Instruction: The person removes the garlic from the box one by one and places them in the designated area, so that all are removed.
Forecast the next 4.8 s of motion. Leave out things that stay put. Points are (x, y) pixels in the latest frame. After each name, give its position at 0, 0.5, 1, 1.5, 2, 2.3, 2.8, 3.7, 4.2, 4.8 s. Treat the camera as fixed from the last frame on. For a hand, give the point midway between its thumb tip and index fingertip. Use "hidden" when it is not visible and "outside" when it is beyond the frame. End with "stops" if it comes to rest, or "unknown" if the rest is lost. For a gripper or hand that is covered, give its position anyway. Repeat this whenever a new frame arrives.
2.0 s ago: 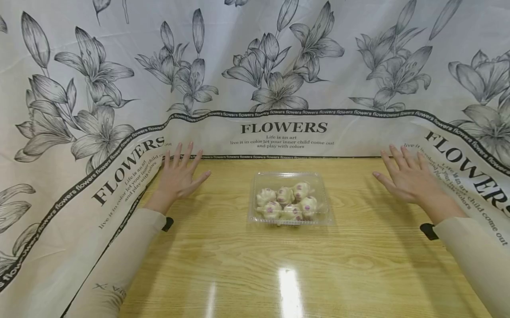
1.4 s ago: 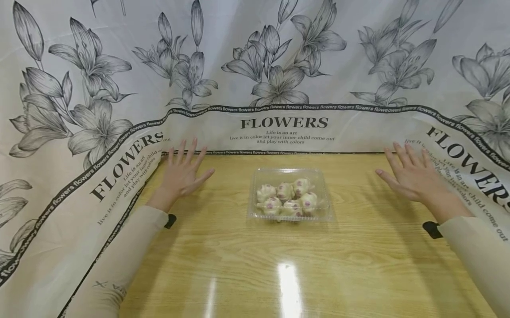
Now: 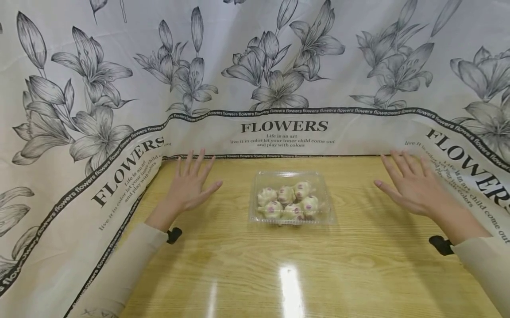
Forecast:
left hand: (230, 169) (232, 175) (235, 182) (241, 191) (244, 195) (245, 197) (249, 200) (256, 208) (261, 214) (264, 217)
right hand: (390, 167) (388, 174) (381, 181) (372, 187) (364, 194) (359, 199) (354, 208) (345, 216) stops

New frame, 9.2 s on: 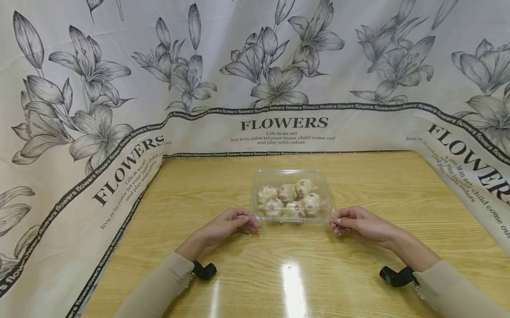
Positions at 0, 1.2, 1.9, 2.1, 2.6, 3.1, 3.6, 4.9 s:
left hand: (266, 219) (267, 223) (268, 223) (267, 221) (264, 205) (269, 205) (274, 204) (276, 202)
right hand: (341, 223) (344, 224) (345, 225) (346, 222) (346, 200) (334, 200) (329, 203) (321, 206)

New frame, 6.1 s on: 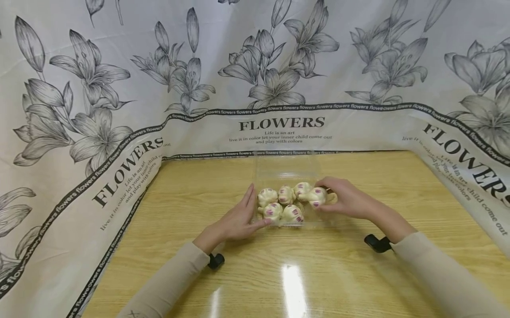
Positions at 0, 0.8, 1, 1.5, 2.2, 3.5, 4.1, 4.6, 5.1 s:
white garlic bulb with purple marks: (317, 197) (333, 187) (334, 187) (340, 180) (342, 170) stops
right hand: (326, 199) (340, 189) (342, 188) (346, 180) (350, 168) (348, 166) unknown

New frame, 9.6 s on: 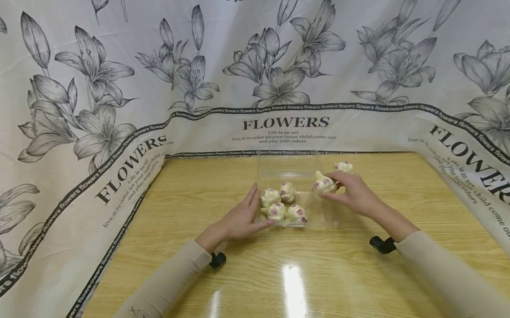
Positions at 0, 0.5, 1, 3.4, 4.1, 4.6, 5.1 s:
white garlic bulb with purple marks: (324, 185) (338, 181) (356, 173) hidden (368, 168) stops
right hand: (333, 185) (347, 180) (364, 172) unknown

